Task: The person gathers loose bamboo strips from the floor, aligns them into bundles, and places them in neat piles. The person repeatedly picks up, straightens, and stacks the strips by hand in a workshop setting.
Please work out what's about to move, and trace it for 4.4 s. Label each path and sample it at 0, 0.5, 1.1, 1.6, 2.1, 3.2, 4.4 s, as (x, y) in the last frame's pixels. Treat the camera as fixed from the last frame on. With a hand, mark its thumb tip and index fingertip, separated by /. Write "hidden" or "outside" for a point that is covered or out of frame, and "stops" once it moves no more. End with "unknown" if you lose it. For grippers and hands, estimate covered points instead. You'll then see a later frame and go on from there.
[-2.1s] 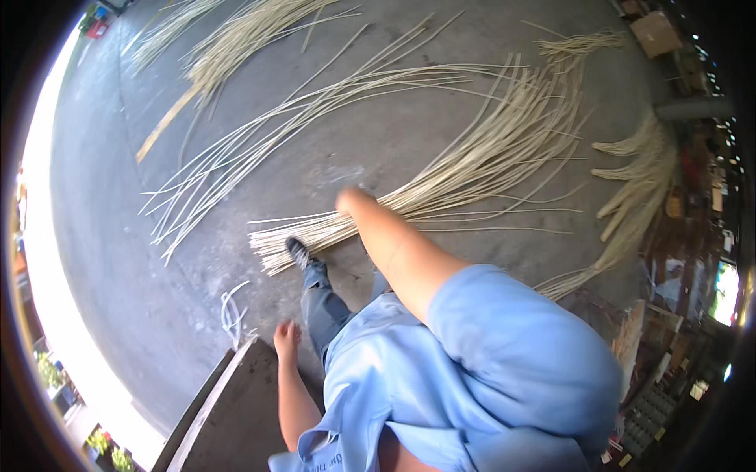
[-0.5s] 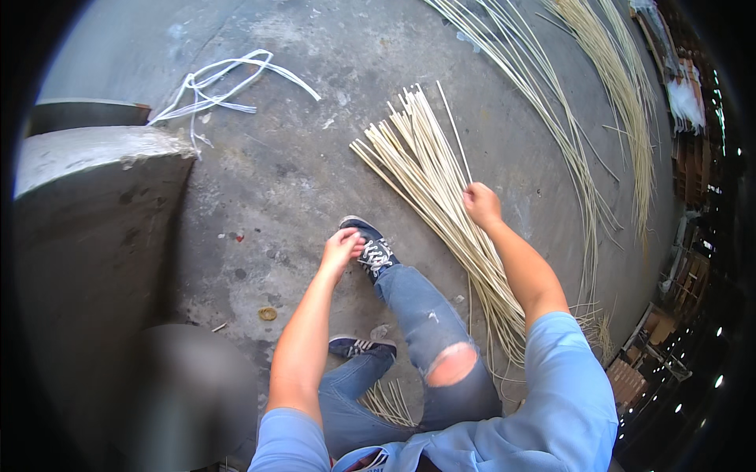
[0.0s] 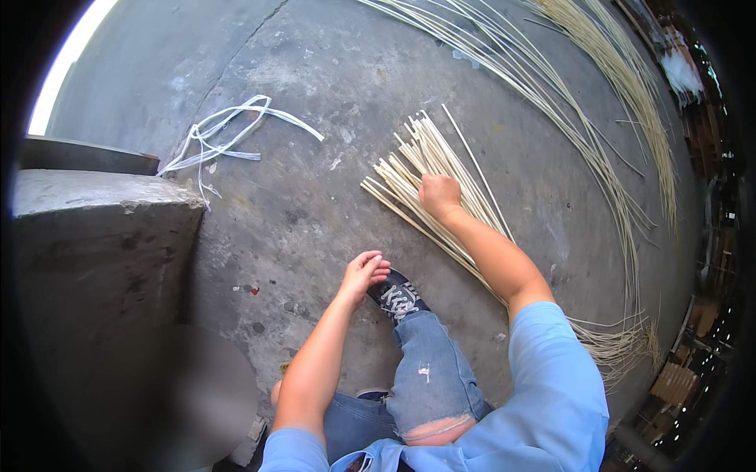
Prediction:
thick bundle of long bamboo strips: (472, 242) (472, 242) (489, 268) (482, 332) outside outside outside
left hand: (380, 253)/(383, 250) (395, 252)/(391, 248) (430, 219)/(424, 220) (419, 244)/(414, 233) (316, 356)/(325, 315) (301, 417)/(327, 358) (322, 430)/(367, 372)
right hand: (419, 183)/(424, 185) (430, 186)/(435, 176) (445, 219)/(455, 226) (419, 301)/(431, 247) (345, 394)/(338, 316) (338, 423)/(341, 371) (346, 414)/(374, 361)

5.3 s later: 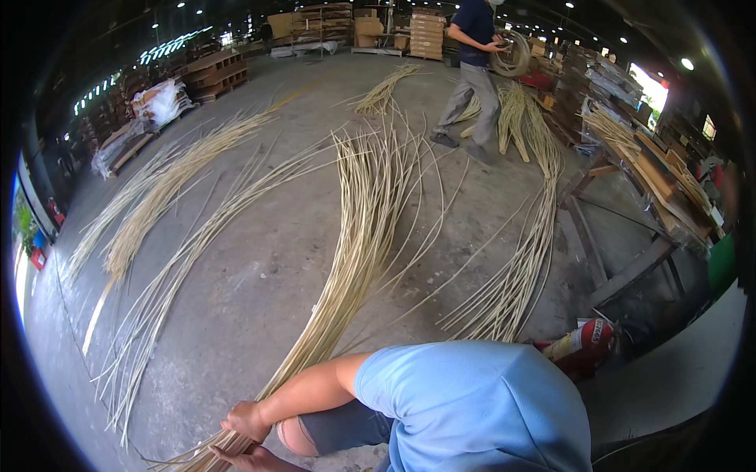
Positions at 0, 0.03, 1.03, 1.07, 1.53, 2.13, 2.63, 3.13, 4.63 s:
thick bundle of long bamboo strips: (338, 304) (345, 304) (314, 428) (318, 429) (326, 459) (313, 460) (307, 457) (328, 431) outside
left hand: (210, 447)/(213, 432) (215, 447)/(217, 432) (285, 471)/outside (291, 471)/outside outside outside outside (313, 469)/(321, 470) outside
right hand: (257, 438)/(237, 426) (261, 437)/(241, 426) (320, 459)/(317, 461) (325, 459)/(323, 462) outside outside outside (339, 460)/(342, 462) outside

